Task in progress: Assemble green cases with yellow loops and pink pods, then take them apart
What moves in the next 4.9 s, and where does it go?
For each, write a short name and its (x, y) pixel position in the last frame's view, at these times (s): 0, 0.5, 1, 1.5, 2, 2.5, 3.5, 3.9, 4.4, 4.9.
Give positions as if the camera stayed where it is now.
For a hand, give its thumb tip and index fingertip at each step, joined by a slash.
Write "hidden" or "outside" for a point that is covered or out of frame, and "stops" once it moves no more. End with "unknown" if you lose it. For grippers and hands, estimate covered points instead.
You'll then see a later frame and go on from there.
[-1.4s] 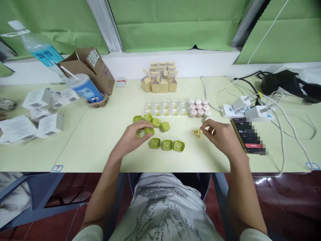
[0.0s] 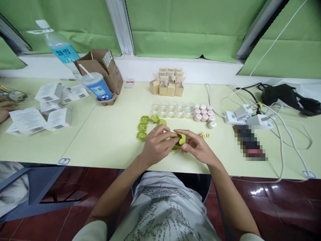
green case: (181, 139) (179, 142) (183, 143) (183, 130) stops
green case: (162, 123) (162, 123) (162, 123) (162, 123) (162, 123) (165, 123) (184, 132) (183, 134) (181, 142) (179, 144)
small yellow loop: hidden hidden hidden (172, 130) (183, 138) (214, 130) (211, 126) stops
left hand: (176, 137)/(179, 141) (178, 143)/(178, 148) (179, 146)/(180, 149) (169, 135)/(171, 135) (176, 138)/(181, 140) (159, 126)/(168, 123) (177, 132)/(179, 133) (177, 133)/(178, 135) (180, 149)/(172, 137) (181, 143)/(181, 135)
right hand: (180, 145)/(173, 132) (176, 150)/(169, 138) (184, 149)/(175, 140) (184, 134)/(182, 130) (185, 137)/(183, 138) (205, 127)/(202, 129) (184, 141)/(182, 126) (181, 142)/(183, 125) (183, 151)/(179, 134) (180, 152)/(177, 141)

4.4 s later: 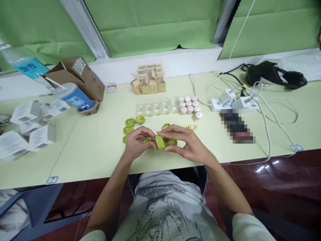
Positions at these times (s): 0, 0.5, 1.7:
green case: (160, 142) (159, 143) (167, 144)
left hand: (161, 148)/(153, 138) (163, 142)/(161, 134) (165, 147)/(171, 149)
right hand: (163, 151)/(153, 134) (160, 151)/(157, 141) (165, 152)/(165, 134)

